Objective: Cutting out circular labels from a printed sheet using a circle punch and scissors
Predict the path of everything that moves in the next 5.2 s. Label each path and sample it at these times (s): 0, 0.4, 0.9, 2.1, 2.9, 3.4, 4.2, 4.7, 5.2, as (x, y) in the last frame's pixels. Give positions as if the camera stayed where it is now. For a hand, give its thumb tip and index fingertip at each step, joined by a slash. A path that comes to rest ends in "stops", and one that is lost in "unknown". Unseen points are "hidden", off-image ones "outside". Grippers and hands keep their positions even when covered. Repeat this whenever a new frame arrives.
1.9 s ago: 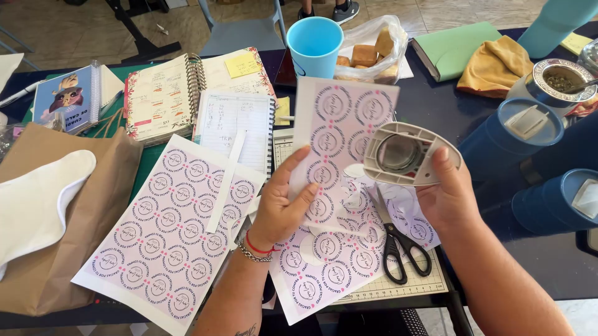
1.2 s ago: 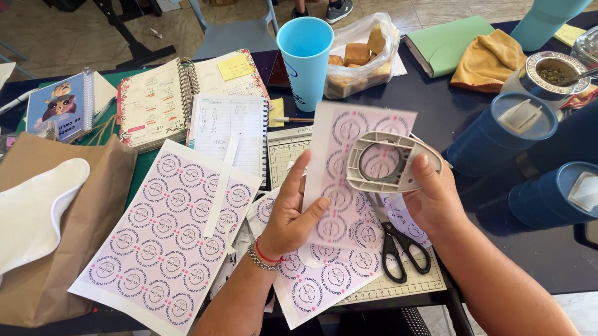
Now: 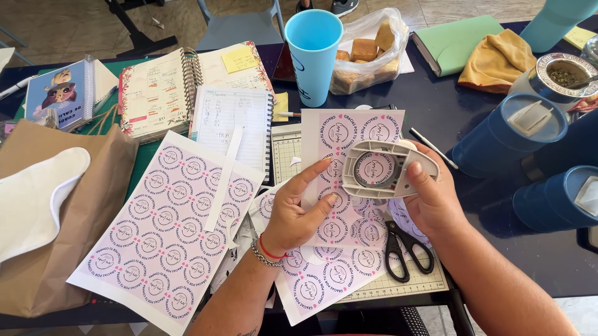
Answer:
right hand: (410, 161)/(403, 139) (412, 164)/(408, 142) (410, 164)/(409, 143) (408, 165)/(408, 144) (408, 165)/(407, 145) (410, 166)/(410, 148) stops

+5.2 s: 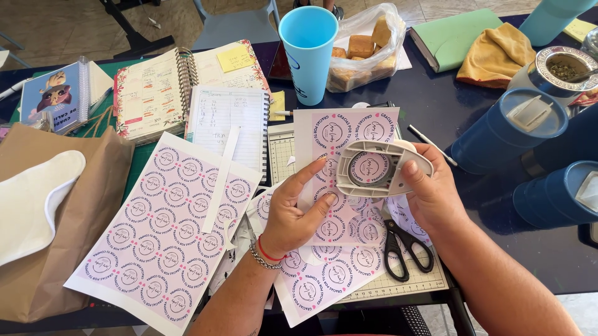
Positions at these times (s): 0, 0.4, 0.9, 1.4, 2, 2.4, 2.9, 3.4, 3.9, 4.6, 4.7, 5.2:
pink and white circle punch: (383, 169) (384, 170) (382, 170) (390, 160) (366, 199) (370, 204) (395, 165) (424, 138) (419, 144) (397, 161) (395, 162) (394, 166)
cut piece of pink label sheet: (344, 177) (343, 176) (342, 176) (299, 145) (250, 131) (245, 132) (253, 131) (324, 174) (333, 184) (339, 201) (338, 202) (337, 210)
left hand: (330, 200)/(323, 163) (331, 201)/(324, 165) (329, 198)/(322, 163) (293, 183)/(282, 155) (262, 169)/(239, 150) (261, 169)/(239, 150) (266, 169)/(242, 145) (307, 192)/(298, 149) (318, 198)/(313, 155) (326, 204)/(299, 146) (326, 203)/(302, 146) (320, 188)/(332, 182)
right hand: (407, 163)/(407, 149) (405, 163)/(409, 153) (403, 164)/(406, 147) (404, 186)/(433, 130) (373, 223)/(417, 174) (375, 235)/(415, 164) (416, 192)/(442, 136) (459, 136)/(427, 115) (452, 141)/(423, 122) (426, 150)/(413, 132) (424, 152)/(411, 133) (422, 155)/(404, 134)

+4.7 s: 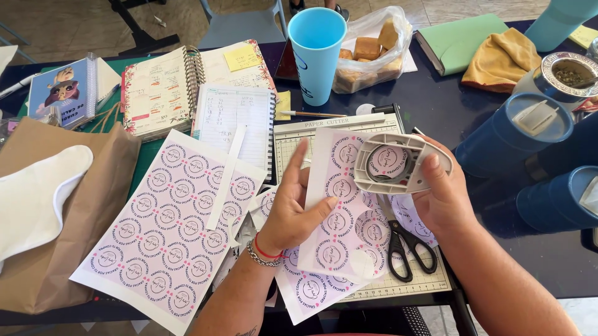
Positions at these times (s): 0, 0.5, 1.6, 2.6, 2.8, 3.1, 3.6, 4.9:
pink and white circle punch: (401, 163) (400, 167) (398, 167) (397, 167) (397, 168) (398, 168) (398, 168) (410, 152)
cut piece of pink label sheet: (344, 202) (343, 210) (345, 210) (345, 210) (345, 210) (346, 211) (346, 211) (353, 192)
left hand: (332, 202)/(309, 145) (327, 187)/(338, 182) (325, 188)/(335, 185) (326, 188)/(335, 186) (326, 188)/(336, 185) (327, 188)/(337, 184) (326, 189)/(336, 187) (339, 195)/(344, 185)
right hand: (431, 153)/(417, 134) (428, 156)/(410, 135) (423, 158)/(413, 138) (424, 159)/(416, 140) (424, 160)/(417, 141) (424, 162)/(417, 143) (426, 163)/(420, 145) (442, 147)/(438, 142)

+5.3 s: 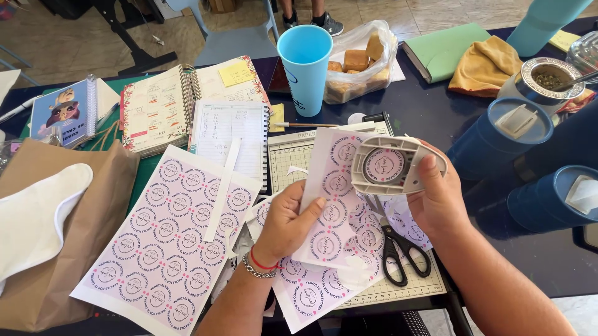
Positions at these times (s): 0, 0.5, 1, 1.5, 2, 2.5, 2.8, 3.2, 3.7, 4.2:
pink and white circle punch: (396, 165) (370, 201) (435, 148) (492, 224) (466, 234) (464, 241) stops
cut piece of pink label sheet: (337, 197) (239, 151) (238, 148) (278, 161) (288, 156) (305, 161) (302, 160) (271, 149) (312, 167) (312, 166)
black-handled scissors: (392, 237) (392, 237) (392, 237) (392, 237) (392, 237) (387, 239) (392, 242) (404, 248) (371, 253) (373, 250)
left hand: (322, 198)/(329, 187) (237, 172)/(223, 150) (236, 171)/(220, 151) (277, 180)/(253, 142) (291, 185)/(254, 146) (305, 201)/(296, 163) (302, 197)/(297, 169) (292, 195)/(270, 156) (323, 218)/(307, 168) (324, 218)/(309, 168)
right hand: (428, 151)/(414, 139) (370, 230)/(418, 175) (464, 147)/(464, 125) (481, 236)/(559, 217) (466, 249)/(522, 235) (393, 268)/(402, 240) (402, 266)/(411, 242) (385, 269)/(395, 232) (363, 282)/(365, 246) (363, 279)/(367, 247)

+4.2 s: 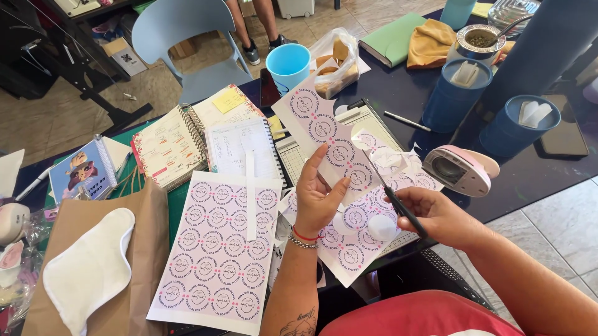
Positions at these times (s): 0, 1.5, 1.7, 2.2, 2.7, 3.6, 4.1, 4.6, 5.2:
cut piece of pink label sheet: (327, 144) (346, 150) (348, 153) (368, 161) (370, 163) (379, 179) (374, 205) (376, 205) (370, 202)
black-handled scissors: (393, 198) (399, 204) (400, 206) (408, 204) (408, 203) (407, 204) (402, 209) (401, 209) (406, 186)
left hand: (348, 182)/(325, 147) (358, 187)/(340, 149) (362, 191)/(344, 149) (374, 204)/(362, 156) (377, 207)/(366, 160) (367, 195)/(369, 170) (373, 198)/(363, 161) (375, 199)/(365, 161) (363, 193)/(354, 162)
right hand: (393, 223)/(387, 201) (390, 223)/(394, 205) (389, 223)/(392, 205) (393, 218)/(392, 194) (393, 214)/(394, 195) (386, 211)/(393, 198) (382, 218)/(388, 201) (384, 215)/(390, 203) (388, 204)/(399, 191)

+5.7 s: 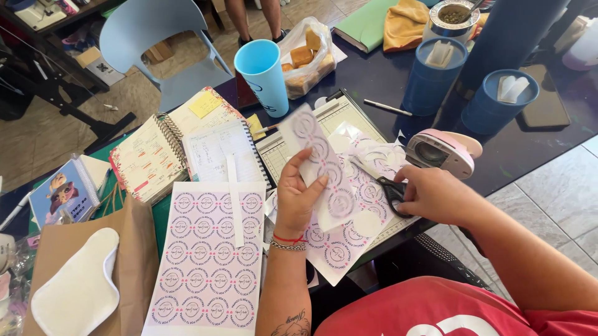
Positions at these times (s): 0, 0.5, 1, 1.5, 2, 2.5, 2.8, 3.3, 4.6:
pink and white circle punch: (443, 154) (446, 150) (353, 130) (351, 158) (349, 159) stops
cut piece of pink label sheet: (320, 166) (305, 147) (275, 129) (293, 123) (310, 124) (310, 124) (310, 124) (309, 123) hidden
left hand: (326, 177)/(308, 150) (325, 176)/(310, 154) (287, 167)/(271, 148) (297, 164)/(292, 147) (309, 166)/(312, 143) stops
right hand: (401, 209)/(398, 185) (450, 164)/(476, 127) (376, 132)/(347, 116) (369, 157)/(354, 138) (362, 159)/(349, 138) stops

